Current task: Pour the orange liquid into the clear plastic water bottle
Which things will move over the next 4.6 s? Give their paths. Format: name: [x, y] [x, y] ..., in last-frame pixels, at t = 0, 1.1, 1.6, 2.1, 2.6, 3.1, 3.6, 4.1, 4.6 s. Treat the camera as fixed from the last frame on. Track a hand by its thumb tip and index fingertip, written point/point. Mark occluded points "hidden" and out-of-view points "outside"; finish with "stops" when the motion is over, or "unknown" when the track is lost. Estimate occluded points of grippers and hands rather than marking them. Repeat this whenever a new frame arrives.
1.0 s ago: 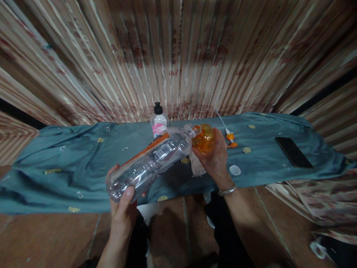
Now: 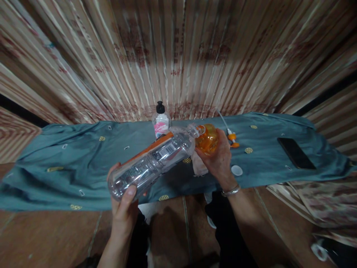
left hand: [133, 185]/[120, 166] [135, 184]/[119, 165] [135, 187]/[119, 166] [139, 189]/[120, 166] [142, 187]/[119, 165] stops

